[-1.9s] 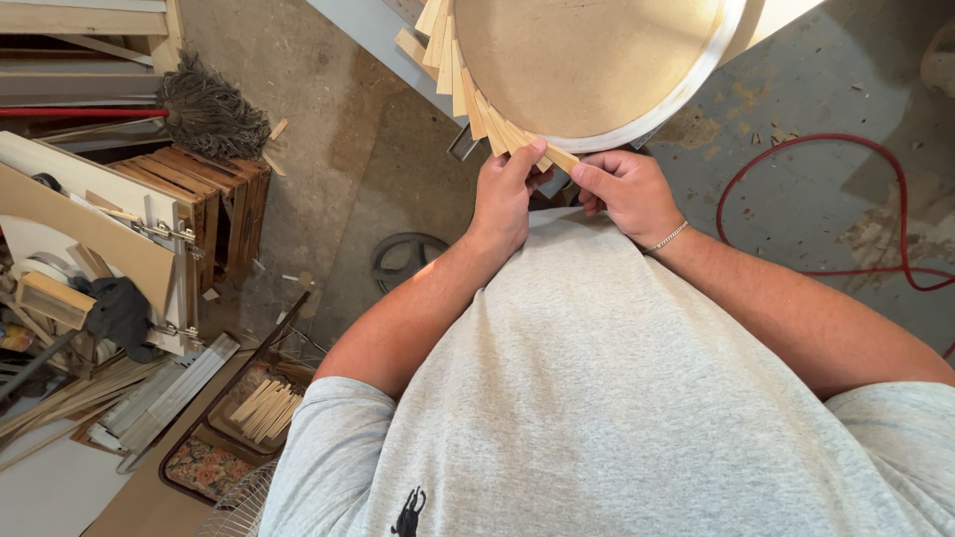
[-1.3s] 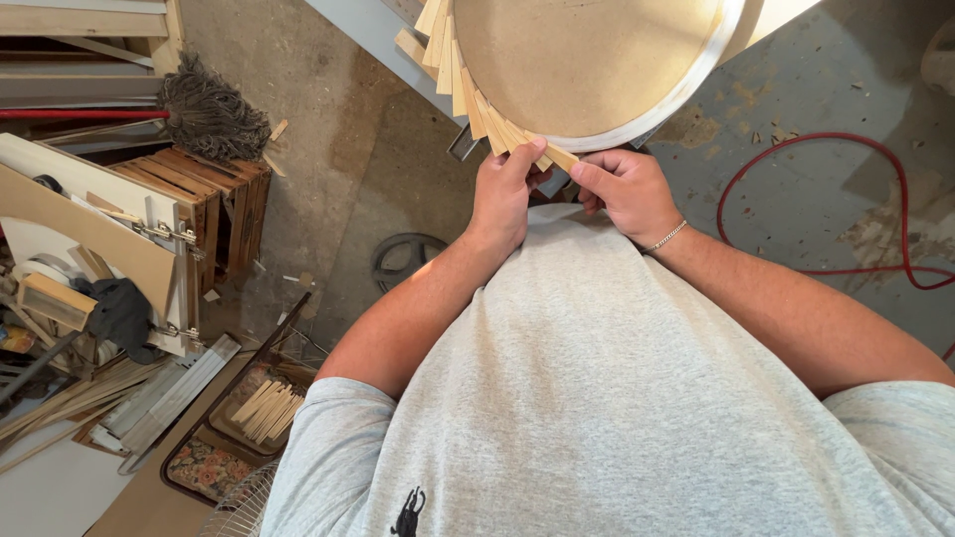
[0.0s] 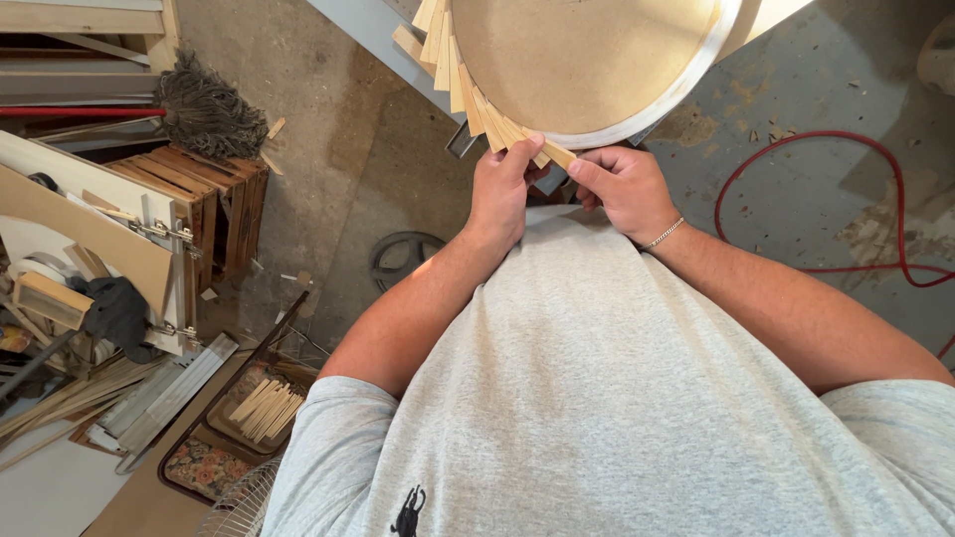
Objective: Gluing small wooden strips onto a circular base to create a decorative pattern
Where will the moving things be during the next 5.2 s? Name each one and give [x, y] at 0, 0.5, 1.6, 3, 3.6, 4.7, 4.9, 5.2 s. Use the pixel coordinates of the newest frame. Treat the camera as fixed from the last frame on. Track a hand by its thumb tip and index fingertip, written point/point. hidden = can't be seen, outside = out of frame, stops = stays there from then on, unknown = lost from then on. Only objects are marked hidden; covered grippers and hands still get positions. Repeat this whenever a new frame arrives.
left hand: [544, 133]/[535, 134] [542, 133]/[534, 136] [511, 161]/[513, 152] [516, 144]/[517, 144] [526, 166]/[524, 155] [527, 162]/[528, 166] [529, 160]/[528, 166] [529, 160]/[531, 159]
right hand: [571, 162]/[573, 174] [572, 162]/[574, 174] [537, 136]/[547, 134] [533, 138]/[539, 148] [530, 138]/[536, 144] [523, 147]/[534, 144] stops

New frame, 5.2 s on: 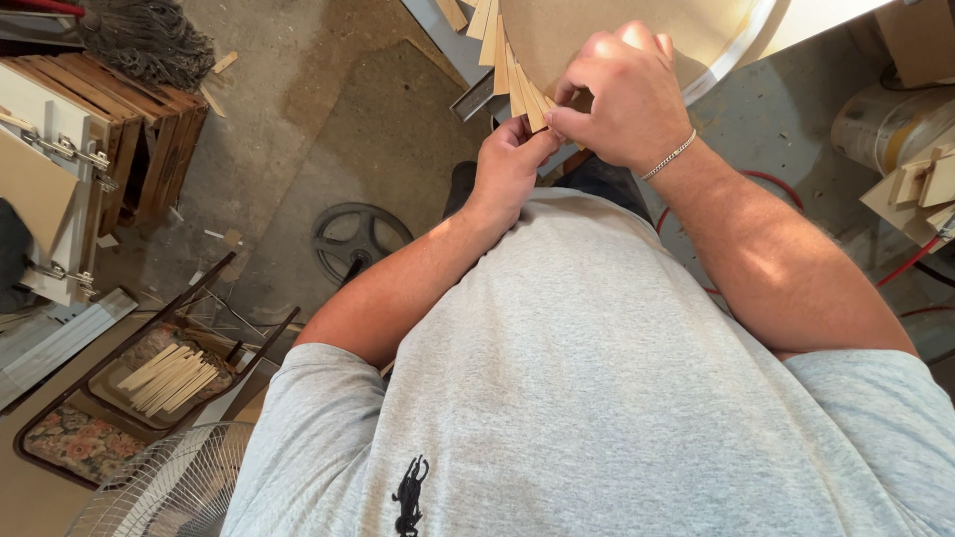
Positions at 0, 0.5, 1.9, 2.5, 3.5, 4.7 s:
left hand: [560, 128]/[558, 129] [560, 129]/[554, 131] [556, 135]/[548, 138] [560, 135]/[549, 146] [561, 132]/[553, 133] [562, 130]/[559, 139]
right hand: [557, 114]/[568, 113] [556, 114]/[569, 113] [548, 89]/[552, 95] [553, 85]/[552, 88] [555, 69]/[551, 75] [539, 89]/[546, 83]

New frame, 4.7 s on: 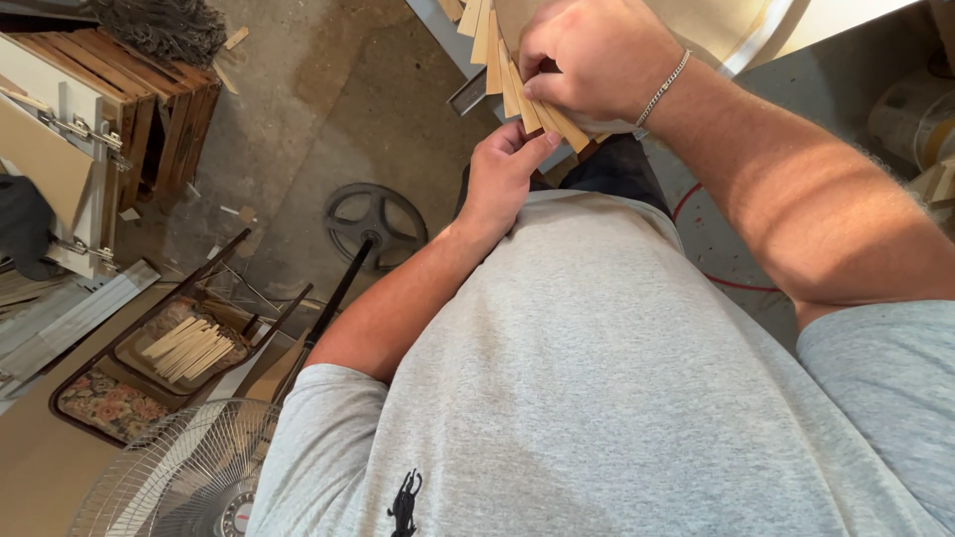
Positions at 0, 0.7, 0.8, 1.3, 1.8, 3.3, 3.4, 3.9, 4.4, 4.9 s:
left hand: [555, 131]/[553, 140] [556, 135]/[553, 139] [554, 138]/[552, 133] [555, 139]/[555, 139] [557, 139]/[558, 136] [570, 128]/[561, 120] [571, 128]/[560, 119] [569, 128]/[561, 121] stops
right hand: [532, 88]/[540, 81] [538, 87]/[541, 83] [540, 78]/[539, 80] [535, 82]/[540, 80] [537, 80]/[546, 82] [561, 113]/[578, 106] stops

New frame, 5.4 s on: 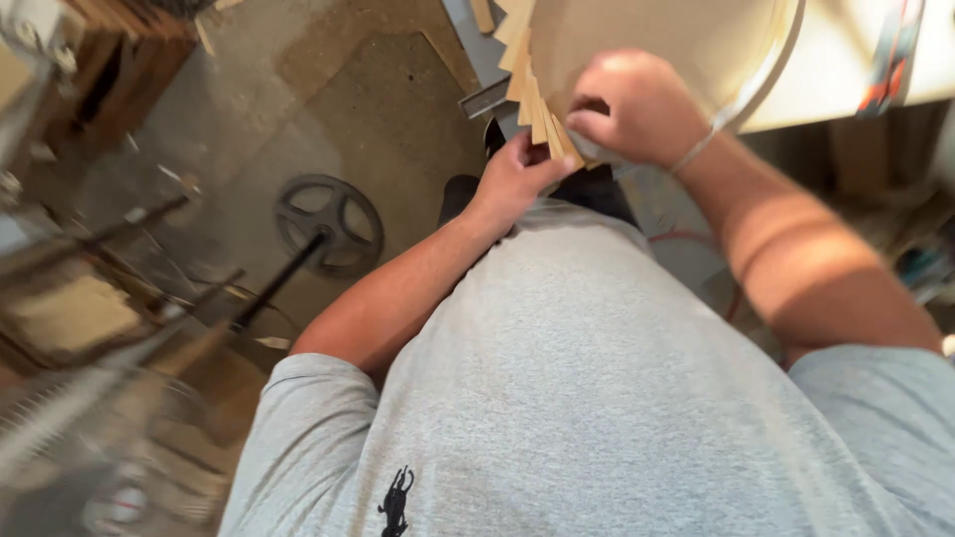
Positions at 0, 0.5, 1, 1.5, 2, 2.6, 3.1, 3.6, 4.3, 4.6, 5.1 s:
small wooden strip: hidden outside outside outside outside outside outside outside outside outside [621, 52]
left hand: [573, 160]/[565, 136] [588, 184]/[573, 177] [587, 173]/[580, 179] [588, 170]/[581, 174] [587, 170]/[581, 173] [585, 174]/[577, 177] [580, 159]/[553, 143] [582, 163]/[566, 143] [577, 165]/[556, 143] [528, 188]/[532, 183] [515, 204]/[521, 200]
right hand: [570, 117]/[580, 113] [582, 123]/[586, 109] [578, 128]/[587, 112] [577, 128]/[589, 111] [577, 130]/[590, 111] [587, 117]/[591, 107] [605, 125]/[580, 123] [596, 109]/[573, 118] [605, 88]/[574, 78] outside [626, 73]/[610, 40]

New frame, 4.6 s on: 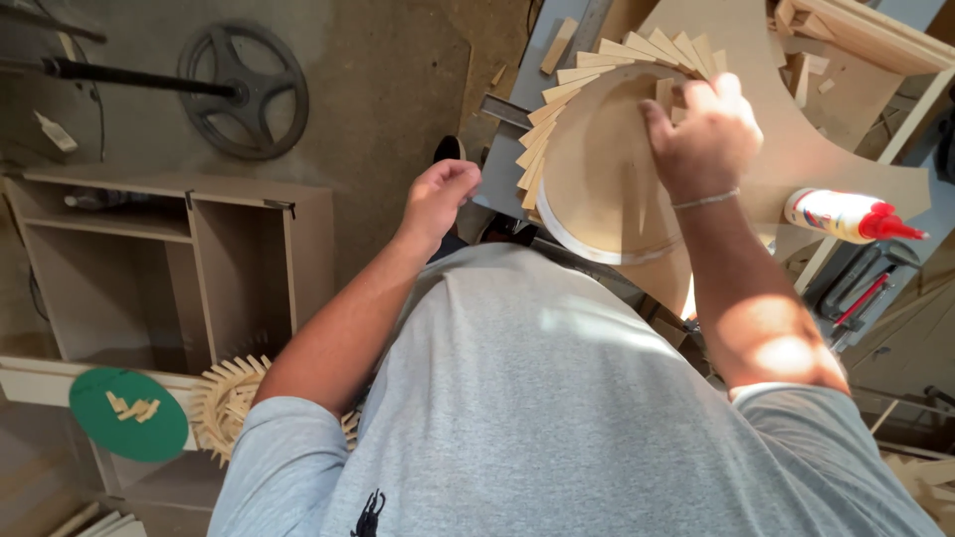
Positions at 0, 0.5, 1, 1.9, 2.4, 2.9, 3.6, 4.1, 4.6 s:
small wooden strip: [666, 97] [607, 141] [571, 211] [568, 230] [559, 224] [552, 234] [531, 225] [520, 201] [518, 200]
left hand: [475, 175]/[479, 175] [465, 167]/[470, 170] [570, 222]/[577, 216] [570, 218]/[575, 210] [566, 220]/[569, 191] [562, 241]/[574, 215] [512, 144]/[502, 152] [531, 165]/[522, 150] [536, 176]/[534, 164]
right hand: [641, 99]/[679, 105] [606, 149]/[619, 114] [585, 240]/[610, 220] [585, 252]/[593, 232] [572, 249]/[590, 229] [568, 258]/[578, 252] [540, 244]/[533, 242] [531, 224]/[529, 220] [533, 219]/[527, 218]

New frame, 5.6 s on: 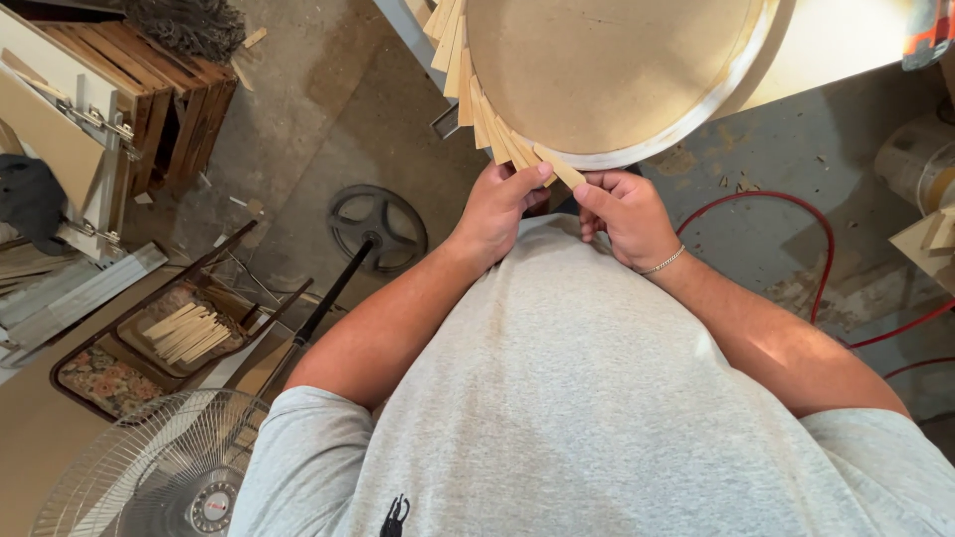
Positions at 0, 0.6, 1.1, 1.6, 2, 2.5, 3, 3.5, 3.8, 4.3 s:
left hand: [554, 166]/[545, 145] [557, 161]/[546, 151] [556, 160]/[545, 154] [559, 157]/[547, 153] [557, 158]/[545, 154] [557, 157]/[546, 153] [557, 157]/[545, 153] [557, 155]/[545, 151] [558, 157]/[546, 152] [469, 157]/[519, 143]
right hand: [576, 186]/[573, 187] [578, 185]/[578, 190] [575, 184]/[577, 194] [577, 183]/[580, 194] [577, 183]/[581, 195] [578, 183]/[582, 195] [579, 183]/[581, 194] [578, 183]/[582, 195] [579, 182]/[581, 194] [651, 131]/[655, 141]

